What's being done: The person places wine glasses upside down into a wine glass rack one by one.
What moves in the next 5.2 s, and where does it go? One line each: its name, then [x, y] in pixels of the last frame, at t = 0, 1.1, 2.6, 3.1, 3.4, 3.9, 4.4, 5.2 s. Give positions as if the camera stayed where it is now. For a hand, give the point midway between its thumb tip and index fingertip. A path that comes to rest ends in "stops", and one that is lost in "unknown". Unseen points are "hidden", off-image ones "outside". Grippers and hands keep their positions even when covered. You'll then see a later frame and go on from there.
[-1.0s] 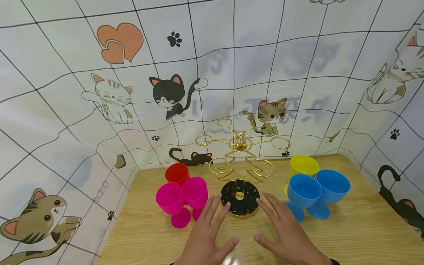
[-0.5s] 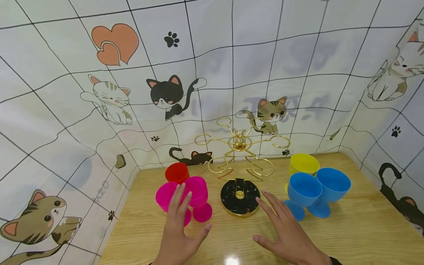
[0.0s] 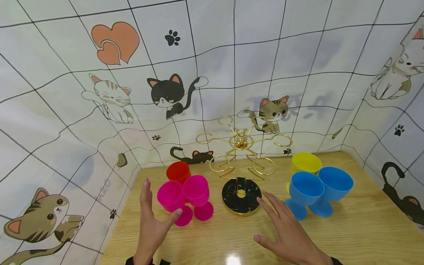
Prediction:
pink plastic wine glass: [174, 202] [174, 201] [160, 204] [160, 206] [166, 210] [192, 213] [217, 216] [243, 218]
left hand: [167, 197] [170, 195] [160, 197] [160, 201] [169, 206] [197, 208] [222, 211] [247, 212]
right hand: [257, 216] [259, 217] [258, 217] [263, 215] [266, 212] [272, 210] [272, 210] [264, 210]

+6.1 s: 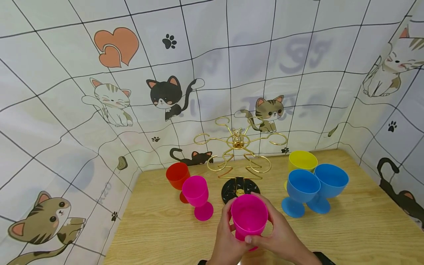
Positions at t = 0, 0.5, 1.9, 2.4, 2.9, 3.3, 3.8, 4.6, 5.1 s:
left hand: [251, 216] [252, 217] [255, 219] [253, 218] [253, 218] [252, 217] [253, 219] [257, 224] [257, 224]
right hand: [251, 213] [251, 214] [259, 210] [258, 210] [261, 206] [264, 204] [261, 208] [256, 215] [255, 216]

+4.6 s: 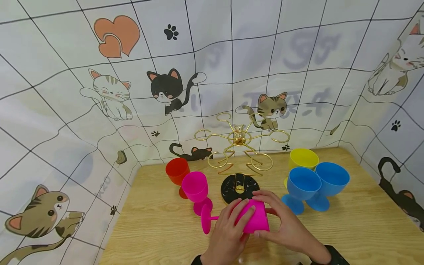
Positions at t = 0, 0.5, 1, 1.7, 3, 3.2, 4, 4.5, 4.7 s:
pink plastic wine glass: [242, 216] [242, 216] [243, 210] [247, 197] [238, 209] [237, 209] [234, 208] stops
left hand: [257, 221] [256, 221] [257, 224] [251, 226] [249, 211] [249, 210] [244, 209] stops
right hand: [256, 212] [255, 214] [260, 207] [269, 198] [259, 209] [258, 210] [254, 209] stops

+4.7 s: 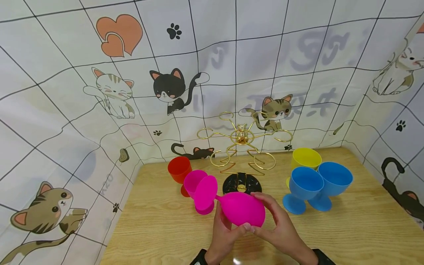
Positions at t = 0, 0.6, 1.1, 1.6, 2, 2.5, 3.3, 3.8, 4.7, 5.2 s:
pink plastic wine glass: [234, 205] [240, 206] [249, 210] [251, 212] [252, 212] [252, 211] [247, 206] [243, 190] [240, 171] [244, 168]
left hand: [244, 207] [249, 209] [255, 215] [256, 216] [257, 217] [257, 219] [253, 213] [251, 197] [245, 178] [249, 175]
right hand: [255, 209] [258, 209] [255, 210] [253, 214] [253, 214] [253, 215] [258, 209] [266, 204] [266, 207] [270, 204]

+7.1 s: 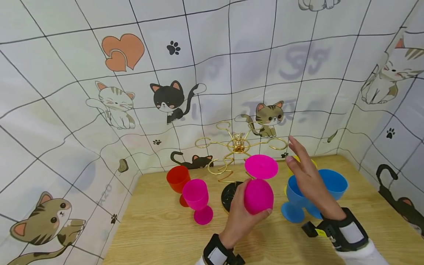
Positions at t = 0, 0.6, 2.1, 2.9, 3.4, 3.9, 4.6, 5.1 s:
pink plastic wine glass: [260, 187] [261, 190] [233, 190] stops
left hand: [264, 193] [265, 196] [217, 169] [207, 158] [202, 153] [201, 150] [190, 175] [195, 192]
right hand: [290, 147] [285, 145] [287, 148] [286, 158] [285, 168] [283, 174] [267, 215] [250, 235]

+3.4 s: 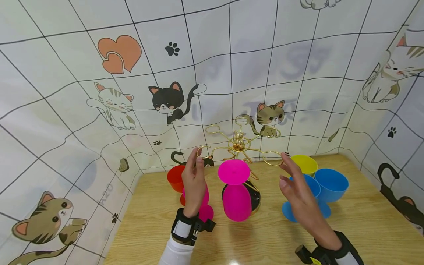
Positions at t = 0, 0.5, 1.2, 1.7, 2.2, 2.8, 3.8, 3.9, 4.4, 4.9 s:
pink plastic wine glass: [205, 200] [205, 200] [205, 200] [205, 200] [196, 194] [186, 196] [196, 201] [200, 207] [227, 223] [243, 225]
left hand: [202, 153] [201, 150] [189, 175] [195, 192] [197, 193] [189, 195] [195, 212] [202, 213] [234, 221] [248, 224]
right hand: [285, 168] [283, 174] [266, 215] [250, 234] [244, 243] [246, 242] [260, 232] [260, 228] [256, 220] [256, 219]

